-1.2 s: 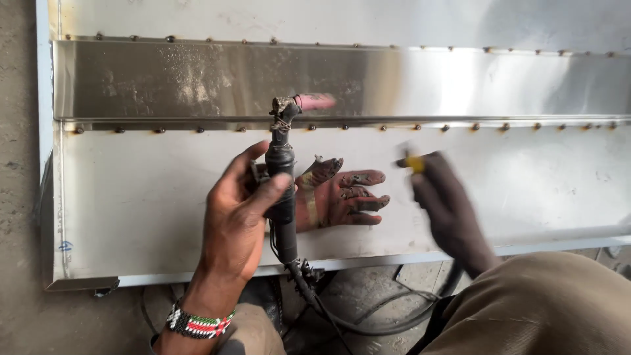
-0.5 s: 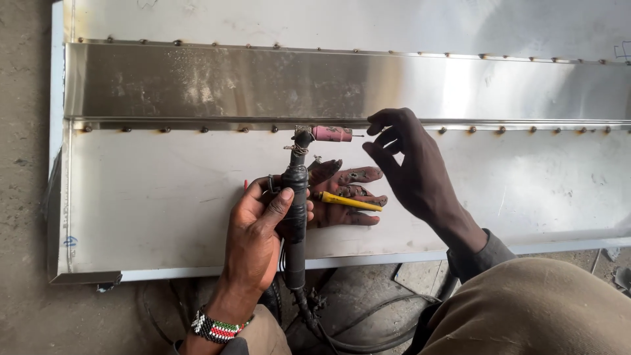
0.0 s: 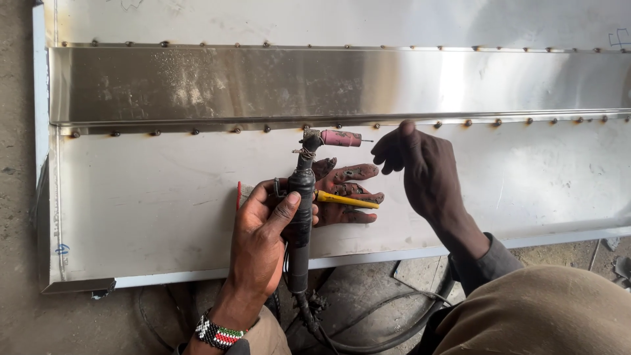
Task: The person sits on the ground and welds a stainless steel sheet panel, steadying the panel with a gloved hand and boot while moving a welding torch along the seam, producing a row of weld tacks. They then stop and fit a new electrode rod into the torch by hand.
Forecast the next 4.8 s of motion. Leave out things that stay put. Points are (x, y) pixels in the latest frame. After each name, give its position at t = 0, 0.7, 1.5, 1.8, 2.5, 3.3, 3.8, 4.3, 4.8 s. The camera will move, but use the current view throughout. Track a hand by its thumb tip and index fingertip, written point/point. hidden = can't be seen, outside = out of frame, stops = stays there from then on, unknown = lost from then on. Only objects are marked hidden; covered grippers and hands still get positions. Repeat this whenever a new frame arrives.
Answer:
thin electrode rod: (366, 141) (358, 136) (368, 140) (360, 138) (367, 139) (356, 136) (358, 138) (345, 133) (356, 137)
right hand: (401, 124)/(378, 160) (384, 139)/(390, 130) (385, 124)/(375, 164) (380, 150)/(391, 131) (365, 158)/(378, 129) (397, 127)/(379, 150) (372, 156)/(372, 135) (386, 128)/(380, 139) (367, 151)/(371, 129)

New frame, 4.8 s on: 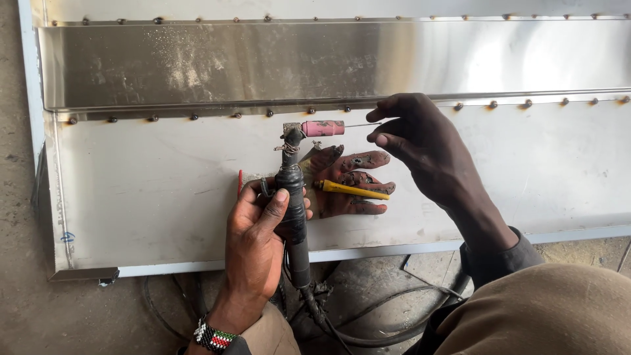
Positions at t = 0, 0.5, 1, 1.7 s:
black welding torch with pink nozzle: (292, 209) (292, 214) (279, 214) (288, 253)
thin electrode rod: (361, 124) (360, 131) (380, 119) (309, 145)
left hand: (285, 194)/(286, 187) (284, 197)/(285, 188) (269, 196)/(261, 186) (321, 147)/(319, 147)
right hand: (373, 140)/(378, 115) (374, 131)/(378, 135) (388, 148)/(378, 158) (393, 163)/(379, 165)

